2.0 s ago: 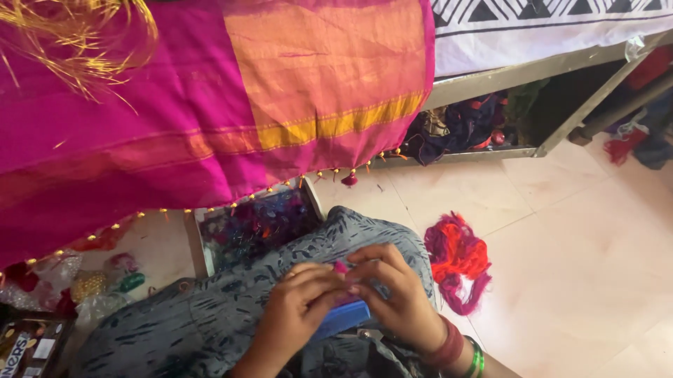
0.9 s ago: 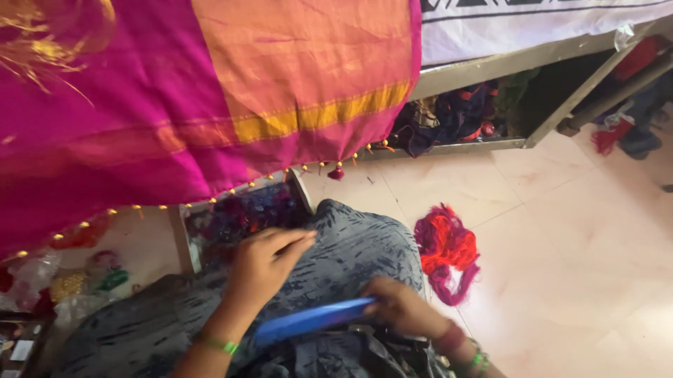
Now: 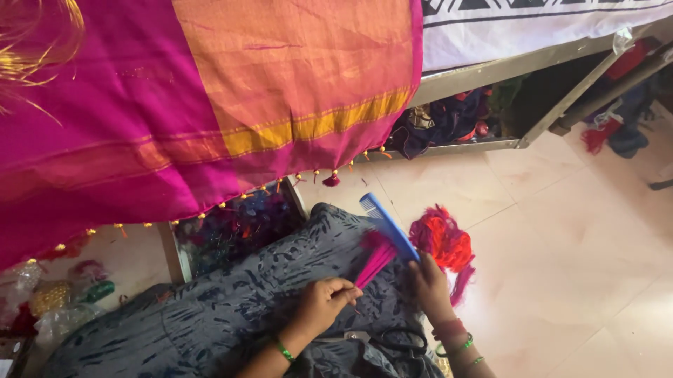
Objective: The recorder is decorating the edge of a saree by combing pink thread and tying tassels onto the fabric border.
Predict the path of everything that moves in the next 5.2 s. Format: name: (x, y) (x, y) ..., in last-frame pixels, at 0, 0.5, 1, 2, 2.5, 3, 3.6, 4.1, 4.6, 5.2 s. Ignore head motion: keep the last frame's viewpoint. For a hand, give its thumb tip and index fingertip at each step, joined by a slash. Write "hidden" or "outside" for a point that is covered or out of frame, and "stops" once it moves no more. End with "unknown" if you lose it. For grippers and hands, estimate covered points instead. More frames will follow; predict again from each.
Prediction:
blue plastic comb: (391, 230) (434, 226) (401, 222) (408, 224) (408, 218) (405, 221) (434, 222) (409, 222) (411, 223) (441, 230)
bunch of pink thread: (374, 262) (366, 267) (364, 264) (363, 267) (360, 266) (357, 265) (360, 269) stops
left hand: (355, 291)/(357, 291) (338, 302)/(339, 301) (331, 299)/(332, 299) (323, 298)/(326, 298) (318, 296)/(319, 296) (309, 295)/(311, 296) (312, 303)/(312, 304) (305, 302)/(308, 302) (308, 305)/(311, 304) (303, 302)/(306, 302)
right hand: (415, 265)/(418, 257) (427, 264)/(431, 262) (418, 258)/(424, 254) (416, 263)/(419, 254) (421, 261)/(421, 256) (419, 262)/(422, 258) (430, 257)/(431, 255) (419, 260)/(424, 258) (422, 259)/(428, 254) (438, 264)/(439, 264)

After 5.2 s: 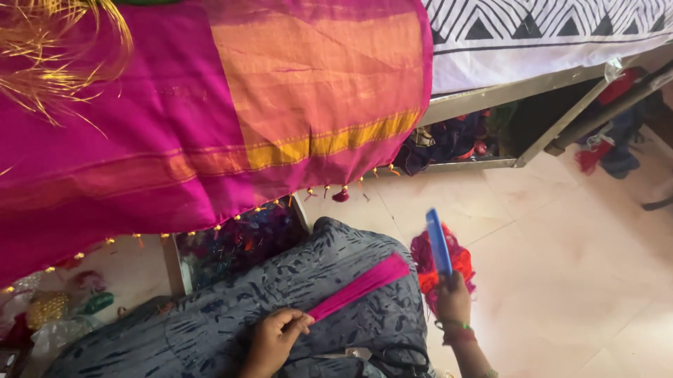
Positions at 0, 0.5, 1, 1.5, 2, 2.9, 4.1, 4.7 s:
blue plastic comb: (440, 245) (401, 252) (364, 285) (397, 270) (400, 273) (314, 323) stops
bunch of pink thread: (360, 287) (357, 289) (353, 295) (347, 293) (343, 292) (301, 289) (390, 232) (352, 238)
left hand: (306, 320)/(309, 320) (306, 322)/(307, 320) (304, 323)/(305, 321) (298, 321)/(301, 319) (287, 319)/(291, 317) (311, 295)/(309, 280) (325, 201)/(329, 195) (330, 211)/(328, 207)
right hand: (437, 279)/(438, 279) (423, 289)/(427, 282) (417, 313)/(408, 299) (420, 317)/(421, 298) (430, 314)/(429, 304) (320, 294)/(315, 287) (441, 194)/(434, 190) (376, 225)/(369, 214)

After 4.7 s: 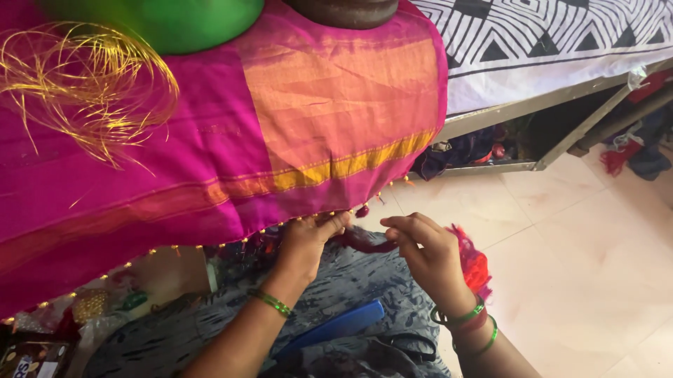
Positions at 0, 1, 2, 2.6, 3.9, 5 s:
bunch of pink thread: (368, 245) (347, 246) (343, 251) (351, 247) (364, 236) (353, 245)
pink and orange saree: (242, 149) (235, 153) (233, 160) (238, 156) (236, 156) (235, 163)
left hand: (346, 216)/(345, 213) (359, 249)/(360, 239) (359, 253)/(365, 251) (361, 254)/(365, 243) (359, 248)/(358, 245) (361, 253)/(357, 249)
right hand: (392, 232)/(385, 221) (387, 240)/(373, 228) (383, 243)/(372, 235) stops

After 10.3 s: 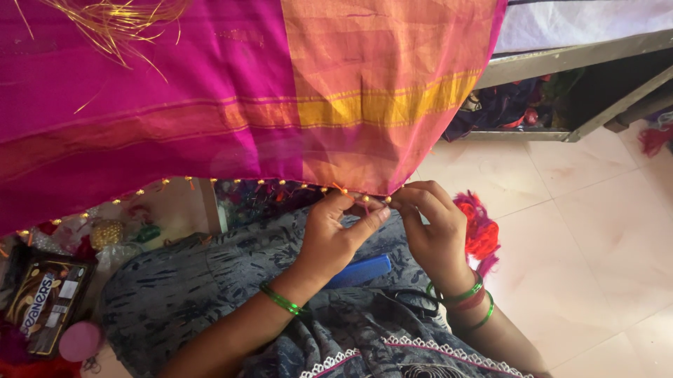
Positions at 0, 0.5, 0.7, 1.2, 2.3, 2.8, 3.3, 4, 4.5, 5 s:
bunch of pink thread: (373, 205) (376, 204) hidden hidden (444, 166) (489, 140) (435, 248) (377, 222) (389, 227) (396, 218)
pink and orange saree: (265, 94) (264, 90) (262, 90) (258, 87) (249, 94) (248, 96) (259, 97) (252, 80) (259, 78) (261, 75)
left hand: (385, 214)/(380, 212) (386, 209)/(381, 205) (385, 201)/(393, 189) (398, 204)/(409, 201) (387, 203)/(390, 219) (379, 198)/(389, 205) (386, 214)/(387, 206) (372, 218)/(382, 223) (393, 195)/(399, 200) (392, 191)/(393, 185)
right hand: (404, 204)/(398, 197) (410, 209)/(407, 204) (407, 209)/(409, 204) (414, 207)/(415, 197) (590, 88)/(598, 100) outside/(645, 91) (522, 257)/(508, 256) (385, 194)/(375, 205) (397, 221)/(380, 229) (403, 234)/(391, 248)

